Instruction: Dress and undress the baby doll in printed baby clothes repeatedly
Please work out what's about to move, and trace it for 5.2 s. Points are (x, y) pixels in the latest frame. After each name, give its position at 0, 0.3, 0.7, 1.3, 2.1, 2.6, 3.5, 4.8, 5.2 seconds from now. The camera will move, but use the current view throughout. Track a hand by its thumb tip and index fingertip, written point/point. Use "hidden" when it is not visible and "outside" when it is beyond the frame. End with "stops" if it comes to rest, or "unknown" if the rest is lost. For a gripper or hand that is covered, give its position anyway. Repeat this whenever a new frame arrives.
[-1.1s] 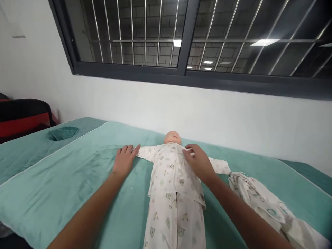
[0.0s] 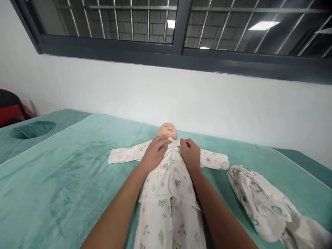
pastel animal-print baby shirt: (169, 169) (171, 171) (172, 170) (173, 172) (173, 171) (173, 169) (173, 166) (138, 167) (142, 168)
left hand: (168, 145)/(175, 143) (171, 150)/(177, 147) (170, 149)/(177, 147) (178, 161)/(178, 161) (177, 158)/(178, 162) (178, 157)/(177, 152) (177, 156)/(176, 149) (136, 143)/(141, 142) (132, 144)/(137, 141)
right hand: (183, 140)/(184, 149) (179, 148)/(183, 157) (181, 149)/(186, 156) (185, 160)/(196, 170) (181, 160)/(181, 164) (193, 152)/(193, 155) (193, 171)/(189, 158) (146, 155)/(146, 148) (154, 144)/(154, 140)

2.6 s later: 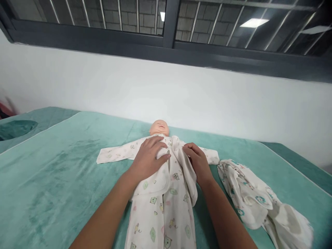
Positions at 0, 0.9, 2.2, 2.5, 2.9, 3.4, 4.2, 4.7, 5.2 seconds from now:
pastel animal-print baby shirt: (164, 166) (163, 163) (129, 166) (133, 166) (132, 172) (132, 172) (194, 169) (192, 174) (192, 174)
pastel animal-print baby pants: (162, 220) (162, 220) (162, 220) (162, 220) (162, 220) (162, 220) (162, 220) (162, 220) (155, 206)
left hand: (168, 154)/(167, 149) (167, 153)/(167, 146) (127, 142)/(132, 140) (122, 143)/(128, 139) (133, 143)/(135, 130) (132, 144)/(139, 133) (175, 140)/(176, 138) (178, 145)/(175, 140) (161, 152)/(152, 144)
right hand: (184, 148)/(184, 152) (183, 167)/(180, 154) (136, 153)/(137, 146) (145, 142)/(145, 138) (137, 144)/(137, 137) (176, 144)/(176, 139) (200, 148)/(196, 141) (196, 139)/(194, 136) (167, 150)/(169, 146)

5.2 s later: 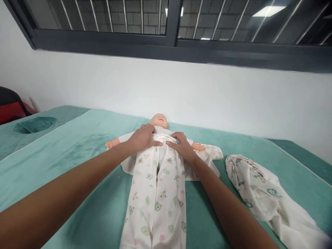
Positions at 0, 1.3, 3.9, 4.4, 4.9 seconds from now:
baby doll: (159, 154) (159, 154) (159, 154) (159, 154) (122, 135)
pastel animal-print baby pants: (157, 190) (149, 235) hidden hidden hidden
left hand: (163, 144)/(155, 137) (132, 248)/(140, 206) unknown
right hand: (168, 142)/(171, 139) (169, 238)/(170, 216) (241, 185)/(239, 171) (178, 138)/(182, 134) (135, 114)/(136, 117)

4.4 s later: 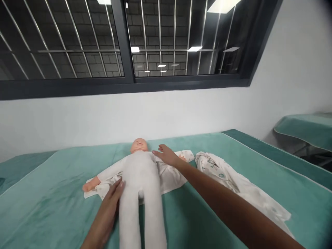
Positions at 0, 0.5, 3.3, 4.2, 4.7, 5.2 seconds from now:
baby doll: (141, 176) (104, 169) (72, 175) stops
white teal-print baby shirt: (236, 183) (236, 183) (219, 172) (147, 192) outside outside
white teal-print baby pants: hidden hidden hidden outside (187, 189) (243, 184)
left hand: (124, 181)/(125, 179) (89, 179)/(90, 172) (175, 180)/(174, 175) (83, 172)/(63, 175) (42, 196)/(64, 166) (93, 179)/(115, 158)
right hand: (154, 154)/(157, 149) (111, 144)/(112, 146) (234, 152)/(236, 159) (188, 195)/(182, 188) (189, 196)/(182, 196) (203, 225)/(190, 198)

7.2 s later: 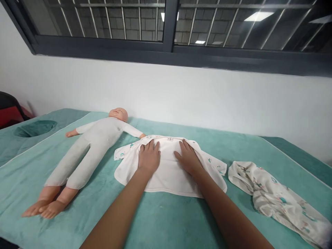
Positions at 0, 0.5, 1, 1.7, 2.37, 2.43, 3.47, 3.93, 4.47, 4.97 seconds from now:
baby doll: (101, 134) (101, 134) (101, 134) (101, 134) (101, 134) (101, 134) (104, 134) (111, 121) (173, 142) (179, 154)
left hand: (159, 151)/(159, 143) (172, 167)/(172, 158) (185, 204)/(187, 195) (120, 152)/(118, 152) (132, 156)/(135, 152) (132, 156)/(134, 153) (84, 131)/(96, 137) (86, 119)/(98, 121) (168, 147)/(167, 143) (161, 150)/(164, 155)
right hand: (176, 152)/(179, 143) (215, 156)/(216, 151) (215, 158)/(215, 160) (209, 164)/(205, 159) (175, 195)/(174, 195) (176, 194)/(174, 197) unknown

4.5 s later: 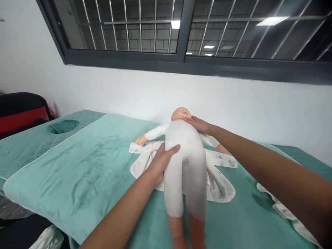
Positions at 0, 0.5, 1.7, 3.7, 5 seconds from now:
baby doll: (184, 144) (189, 155) (190, 154) (181, 156) (181, 156)
white teal-print baby shirt: (210, 176) (210, 176) (160, 166) (197, 170) (204, 176)
left hand: (182, 148)/(179, 144) (173, 151)/(175, 156) (153, 143)/(152, 146) (196, 143)/(199, 146) (184, 156)/(184, 158)
right hand: (182, 118)/(179, 119) (187, 130)/(189, 123) (157, 143)/(162, 143) (189, 150)/(187, 146) unknown

